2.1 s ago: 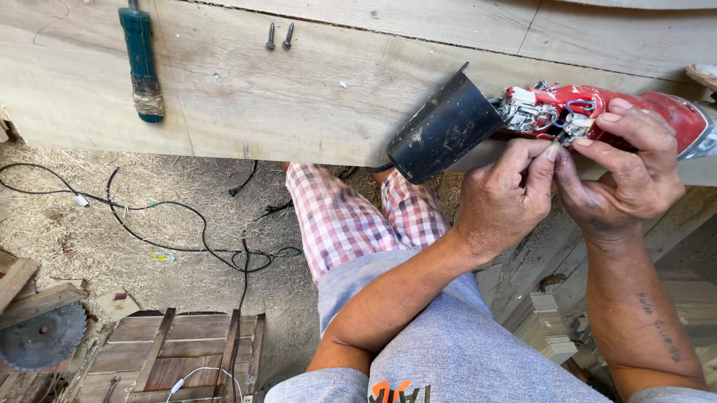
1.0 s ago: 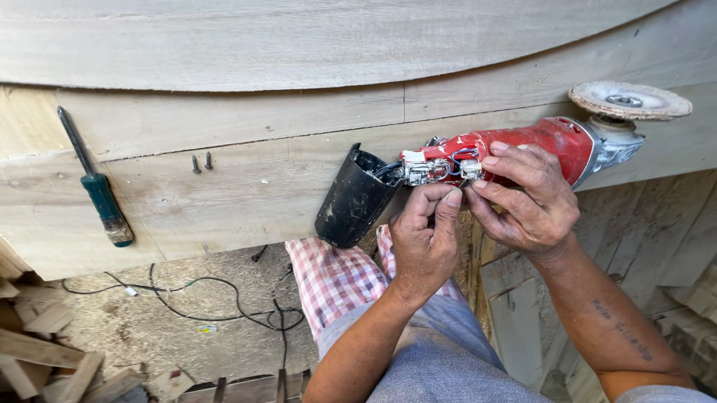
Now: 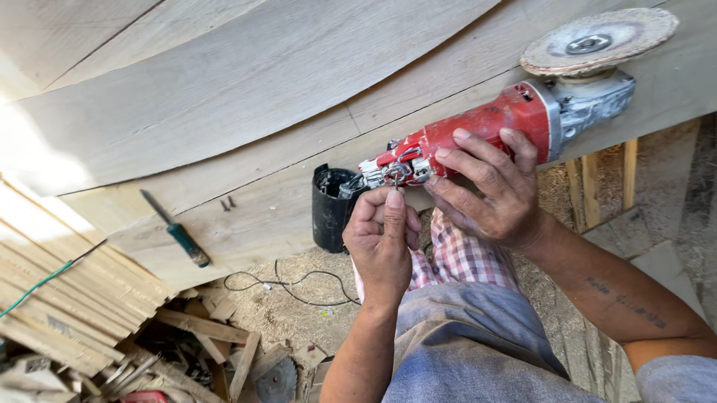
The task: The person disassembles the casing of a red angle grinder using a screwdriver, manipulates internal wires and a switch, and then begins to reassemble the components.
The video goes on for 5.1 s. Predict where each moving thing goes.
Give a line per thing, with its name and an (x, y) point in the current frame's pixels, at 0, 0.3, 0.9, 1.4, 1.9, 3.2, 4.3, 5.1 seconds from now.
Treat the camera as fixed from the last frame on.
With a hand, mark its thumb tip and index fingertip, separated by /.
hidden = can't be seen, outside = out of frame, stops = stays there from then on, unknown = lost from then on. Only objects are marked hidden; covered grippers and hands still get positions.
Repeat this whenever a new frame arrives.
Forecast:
red angle grinder: (499, 132) (498, 130) (503, 127) (508, 128) (513, 121) (521, 137) (514, 104) (505, 97)
black plastic grinder cover: (333, 209) (332, 209) (331, 208) (335, 208) (336, 207) (366, 188) (328, 219) (333, 181)
thin metal nail: (395, 184) (394, 181) (391, 175) (401, 186) (418, 203) (317, 248) (374, 242) (392, 208)
left hand: (396, 197)/(399, 195) (408, 191)/(391, 177) (406, 181)/(407, 174) (411, 195)/(408, 185) (419, 208)/(411, 203) (321, 257)/(313, 251) (369, 239)/(362, 240) (381, 200)/(382, 210)
right hand: (434, 190)/(434, 181) (435, 190)/(434, 180) (442, 189)/(437, 180) (443, 188)/(442, 180) (454, 180)/(456, 176) (507, 175)/(511, 162) (524, 143)/(521, 86) (483, 125)/(468, 70)

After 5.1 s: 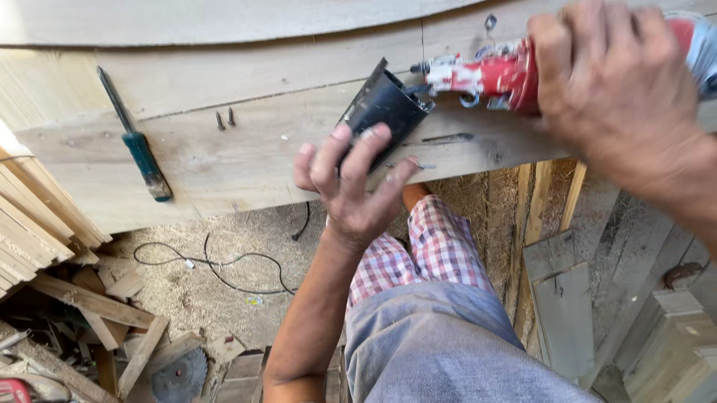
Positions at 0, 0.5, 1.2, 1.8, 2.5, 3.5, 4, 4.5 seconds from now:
red angle grinder: (571, 69) (557, 67) (578, 49) (579, 49) stops
black plastic grinder cover: (381, 116) (370, 128) stops
thin metal nail: (425, 167) (438, 168) (486, 114) (482, 129) (464, 153) (488, 109) stops
left hand: (412, 157)/(414, 167) (420, 174)/(423, 167) (483, 140)/(478, 126) (476, 144)/(473, 146) (463, 173)/(458, 166) (477, 129)/(474, 114) (473, 122)/(478, 108) (478, 127)/(476, 116)
right hand: (534, 98)/(545, 30) (552, 112)/(513, 35) (500, 124)/(527, 47) (500, 132)/(530, 50) (508, 140)/(533, 49) (505, 127)/(530, 53) (504, 129)/(513, 81) (517, 121)/(512, 113)

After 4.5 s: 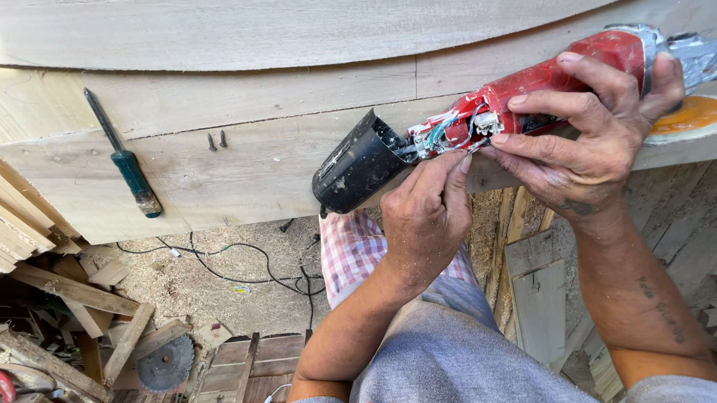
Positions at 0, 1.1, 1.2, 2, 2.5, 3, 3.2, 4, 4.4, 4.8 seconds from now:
red angle grinder: (566, 87) (566, 89) (565, 89) (564, 88) (564, 87) (564, 86) (559, 87) (551, 90) stops
left hand: (464, 160)/(463, 150) (481, 172)/(473, 166) (482, 172)/(472, 168) (480, 167)/(468, 165) (473, 166)/(462, 158) (465, 138)/(470, 108) (465, 161)/(477, 121) (461, 150)/(472, 121) (457, 157)/(471, 125) (459, 142)/(452, 133)
right hand: (502, 152)/(497, 145) (499, 159)/(496, 150) (499, 159)/(495, 149) (495, 159)/(497, 149) (497, 157)/(497, 147) (485, 157)/(491, 150) (481, 155)/(489, 149) (474, 154)/(480, 150) (468, 156)/(477, 151) (468, 157)/(474, 151)

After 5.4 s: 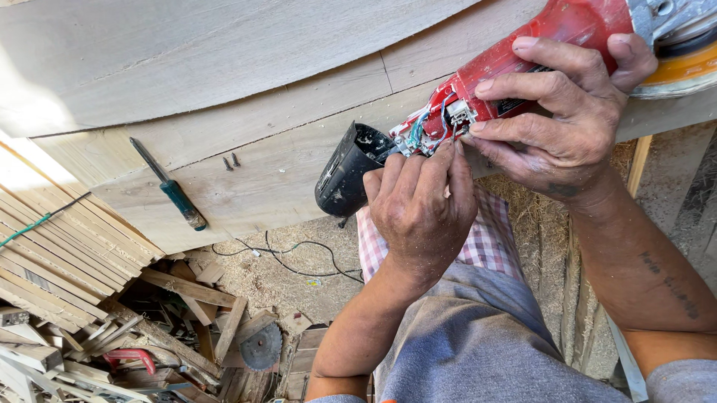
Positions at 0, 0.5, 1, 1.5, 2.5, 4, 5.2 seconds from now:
red angle grinder: (555, 56) (556, 53) (556, 43) (572, 35) (557, 55) stops
black plastic grinder cover: (351, 171) (351, 171) (344, 170) (324, 170) (324, 146) stops
left hand: (459, 151)/(452, 149) (458, 150)/(451, 140) (461, 152)/(453, 143) (470, 144)/(459, 130) (444, 164)/(448, 129) (438, 171)/(447, 124) (423, 132)/(426, 123)
right hand: (479, 137)/(477, 129) (478, 139)/(478, 129) (477, 135)/(486, 129) (499, 130)/(510, 123) (470, 141)/(479, 143) stops

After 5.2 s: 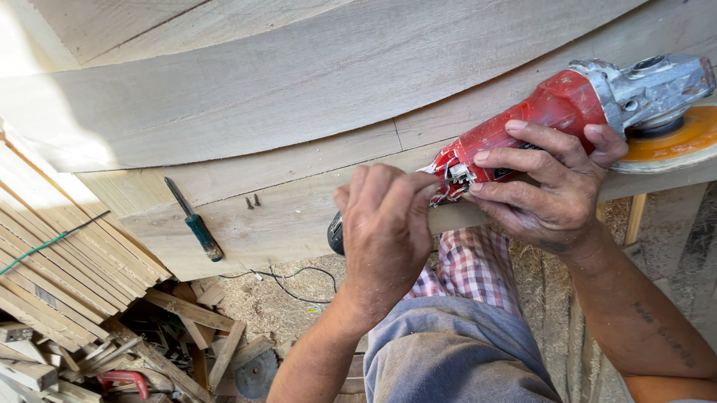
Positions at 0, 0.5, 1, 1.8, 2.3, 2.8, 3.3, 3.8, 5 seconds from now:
red angle grinder: (547, 125) (561, 117) (567, 116) (556, 127) (556, 122) (556, 125) (566, 80) (551, 121) (633, 221)
black plastic grinder cover: (338, 229) (345, 207) (359, 225) (359, 225) (359, 225) (369, 219) (353, 168) (362, 174) (377, 215)
left hand: (429, 189)/(431, 182) (403, 216)/(401, 210) (452, 225)/(452, 202) (453, 217)/(452, 190) (452, 207)/(457, 194) (399, 241)/(398, 239) (359, 194)/(357, 194) (379, 197)/(366, 192) (347, 172)/(354, 181)
right hand: (474, 197)/(480, 199) (513, 183)/(502, 181) (514, 181)/(505, 182) (494, 198)/(486, 187) (494, 201)/(490, 188) (489, 188)/(491, 179) (520, 140)/(504, 93) (477, 142)/(488, 130) (535, 222)/(520, 190)

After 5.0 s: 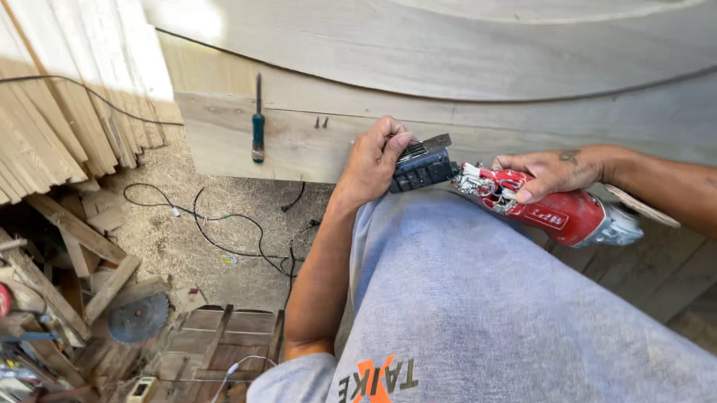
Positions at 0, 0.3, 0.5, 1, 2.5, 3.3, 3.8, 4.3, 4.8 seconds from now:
red angle grinder: (551, 208) (535, 214) (528, 211) (520, 187) (509, 179) (503, 180) (505, 179) (506, 180) (517, 176)
black plastic grinder cover: (421, 165) (424, 165) (421, 158) (410, 163) (399, 171) stops
left hand: (410, 129)/(406, 138) (404, 132)/(400, 138) (399, 136)/(394, 141) (388, 149)/(386, 153) (462, 185)/(468, 175) (448, 182)/(452, 171) (451, 189)/(458, 175) (450, 184)/(455, 170) (456, 198)/(471, 152)
right hand: (510, 195)/(490, 182) (490, 181)/(491, 164) (486, 185)/(497, 167) (488, 212)/(499, 166) (459, 196)/(464, 190) (455, 197)/(460, 190) (459, 196)/(460, 189) (457, 194)/(460, 190) (467, 191)/(471, 185)

